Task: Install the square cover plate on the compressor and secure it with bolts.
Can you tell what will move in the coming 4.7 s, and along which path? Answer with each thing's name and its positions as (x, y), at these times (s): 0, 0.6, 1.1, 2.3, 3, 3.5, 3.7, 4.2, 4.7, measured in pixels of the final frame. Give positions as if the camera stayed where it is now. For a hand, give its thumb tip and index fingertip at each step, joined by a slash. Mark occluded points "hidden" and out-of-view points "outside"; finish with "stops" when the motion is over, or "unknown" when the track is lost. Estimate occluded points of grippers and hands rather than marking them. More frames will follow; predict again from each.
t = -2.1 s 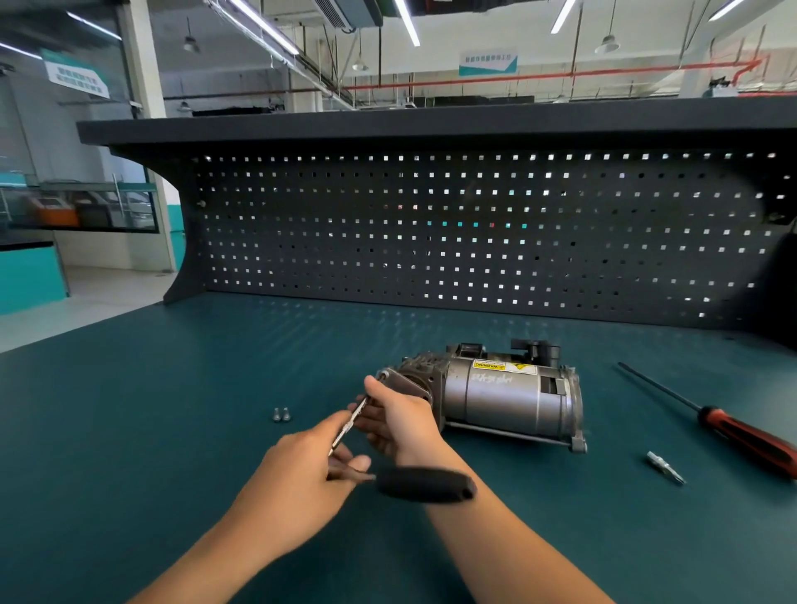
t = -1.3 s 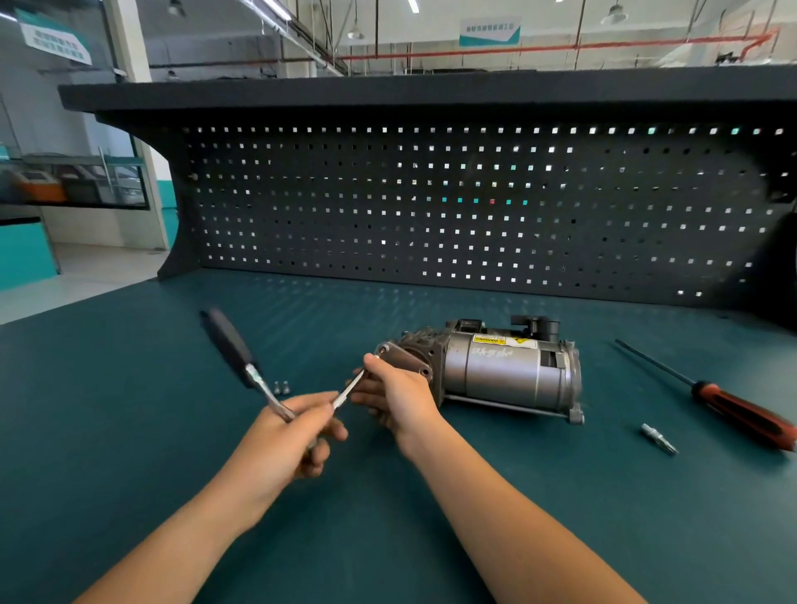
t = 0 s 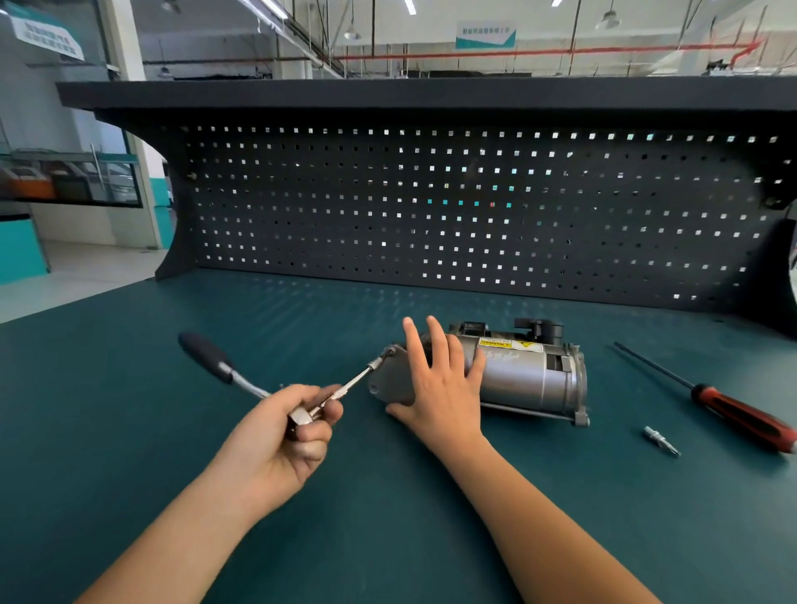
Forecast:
ratchet wrench with black handle: (254, 390) (300, 477) (378, 493) stops
square metal cover plate: (398, 379) (398, 379) (405, 379) (406, 379) (412, 371) stops
small silver bolt: (481, 476) (481, 476) (481, 476) (481, 476) (481, 476) (481, 468) (467, 437) (436, 367) (436, 356)
left hand: (323, 392)/(337, 393) (275, 458)/(314, 421) (420, 408)/(379, 352) (447, 383)/(373, 362) (445, 388)/(374, 355) (450, 392)/(384, 360) (451, 391)/(384, 359) (429, 385)/(388, 360) (431, 386)/(390, 366)
right hand: (384, 400)/(409, 312) (420, 396)/(447, 325) (493, 356)/(510, 338) (490, 357)/(505, 334) (473, 357)/(500, 329) (468, 470)/(471, 458) (457, 431)/(466, 440) (438, 372)/(435, 370) (439, 359)/(438, 359)

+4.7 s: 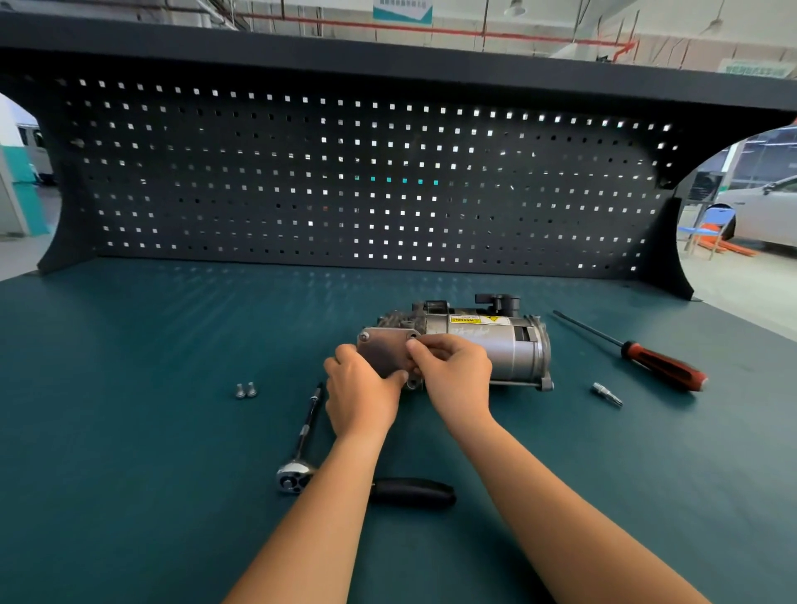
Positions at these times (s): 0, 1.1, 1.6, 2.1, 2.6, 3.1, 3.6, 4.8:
ratchet wrench with black handle: (351, 486) (351, 486) (351, 486) (351, 486) (260, 430) (300, 412) (303, 415) (378, 394)
left hand: (404, 368)/(358, 352) (406, 370)/(361, 352) (405, 363)/(360, 352) (454, 469)/(440, 402) (268, 351)/(279, 383) (240, 314)/(303, 365) (259, 326)/(314, 373) (452, 345)/(448, 386)
right hand: (413, 340)/(411, 341) (412, 332)/(424, 346) (408, 339)/(418, 368) (418, 363)/(427, 393) (358, 399)/(354, 432) (401, 355)/(386, 357) (400, 359)/(387, 359) (402, 349)/(398, 372)

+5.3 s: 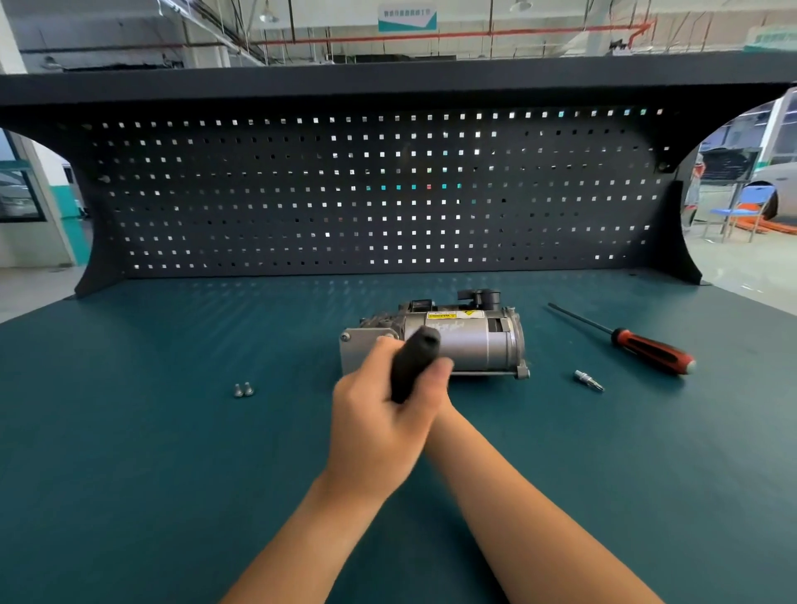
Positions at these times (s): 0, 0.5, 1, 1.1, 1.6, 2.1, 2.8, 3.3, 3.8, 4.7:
ratchet wrench with black handle: (392, 401) (321, 398) (330, 436) (332, 431) (399, 407) (278, 388) (302, 387) (398, 407) (392, 381) (382, 402)
left hand: (441, 338)/(420, 381) (246, 317)/(294, 352) (359, 402)/(366, 407) (362, 403)/(361, 404) (385, 396)/(371, 354) (336, 368)/(376, 386) (356, 377)/(391, 404) (403, 402)/(378, 428) (376, 382)/(357, 406) (385, 397)/(379, 408)

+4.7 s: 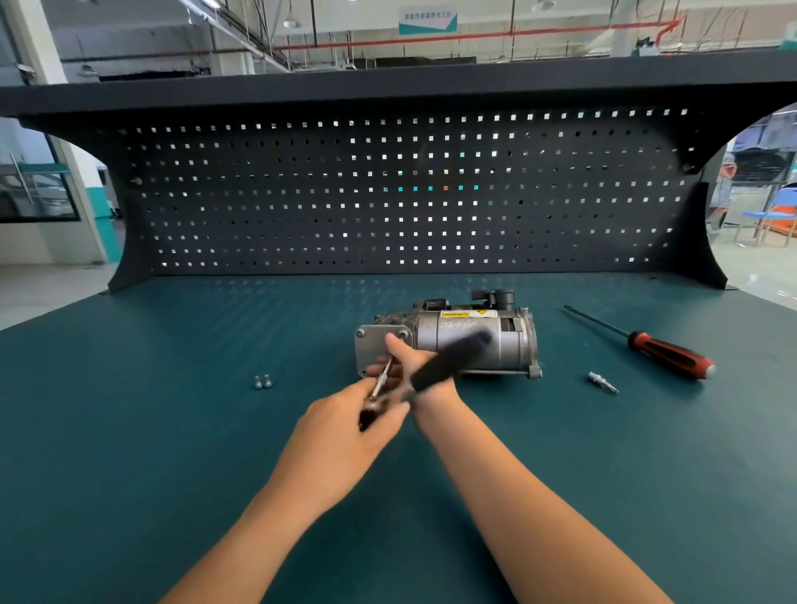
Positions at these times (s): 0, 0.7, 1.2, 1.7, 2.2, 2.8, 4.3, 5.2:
ratchet wrench with black handle: (396, 396) (425, 408) (360, 367) (292, 383) (361, 377) (418, 432) (419, 420) (425, 390)
left hand: (399, 390)/(393, 401) (412, 394)/(398, 357) (378, 383)/(370, 395) (352, 358)/(388, 383) (383, 374)/(389, 383) (400, 415)/(388, 365) (401, 400)/(387, 353) (411, 394)/(395, 346)

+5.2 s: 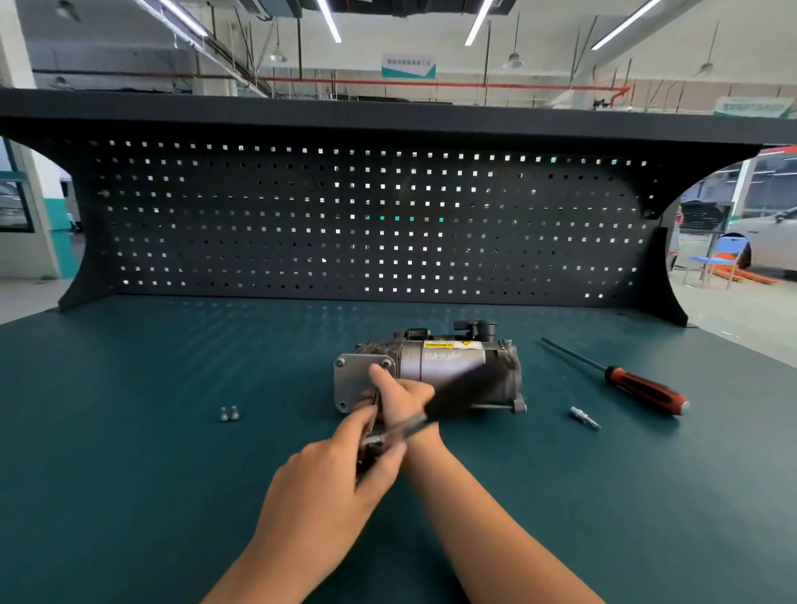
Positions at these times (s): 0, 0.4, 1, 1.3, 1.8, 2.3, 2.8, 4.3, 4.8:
ratchet wrench with black handle: (408, 427) (289, 406) (270, 453) (402, 481) (379, 408) (276, 421) (292, 428) (277, 360) (288, 349)
left hand: (394, 433)/(377, 379) (345, 412)/(371, 440) (336, 417)/(375, 423) (372, 449)/(358, 393) (358, 407)/(357, 386) (343, 416)/(374, 427) (373, 432)/(392, 426) (346, 399)/(365, 376) (350, 394)/(368, 373)
right hand: (370, 374)/(363, 402) (369, 366)/(360, 403) (368, 366)/(356, 390) (362, 371)/(366, 412) (359, 359)/(364, 400) (369, 363)/(362, 403) (370, 366)/(368, 413) (422, 406)/(421, 338) (423, 404)/(420, 336)

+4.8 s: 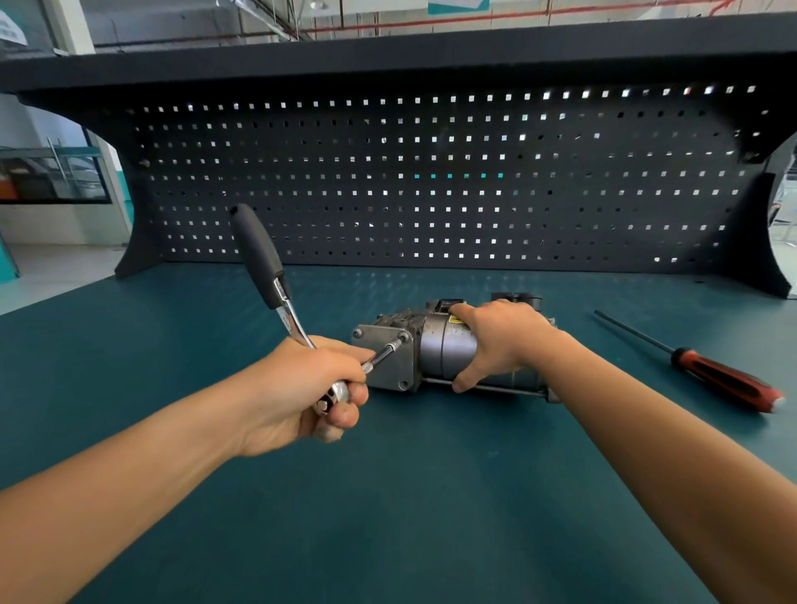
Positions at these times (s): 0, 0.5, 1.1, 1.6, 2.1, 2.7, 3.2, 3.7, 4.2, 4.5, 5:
ratchet wrench with black handle: (295, 328) (203, 386) (224, 392) (211, 389) (228, 357) (243, 344) (146, 399) (95, 399) (105, 398) (103, 399) (99, 401)
small silver bolt: (254, 386) (254, 386) (254, 386) (254, 386) (254, 386) (254, 386) (254, 386) (254, 386) (244, 389) (273, 370) (349, 387)
left hand: (361, 378)/(383, 354) (300, 395)/(328, 368) (312, 405)/(340, 372) (299, 394)/(332, 370) (315, 382)/(336, 360) (304, 387)/(337, 349) (235, 434)/(275, 397) (178, 403)/(189, 384) (179, 408)/(201, 389) stops
right hand: (450, 385)/(451, 309) (451, 385)/(469, 323) (448, 384)/(467, 320) (449, 384)/(465, 319) (452, 383)/(468, 325) (454, 383)/(463, 318) (446, 379)/(462, 292) (266, 384)/(279, 394) (244, 387)/(249, 387) (281, 369)/(276, 373) (350, 390)/(355, 384)

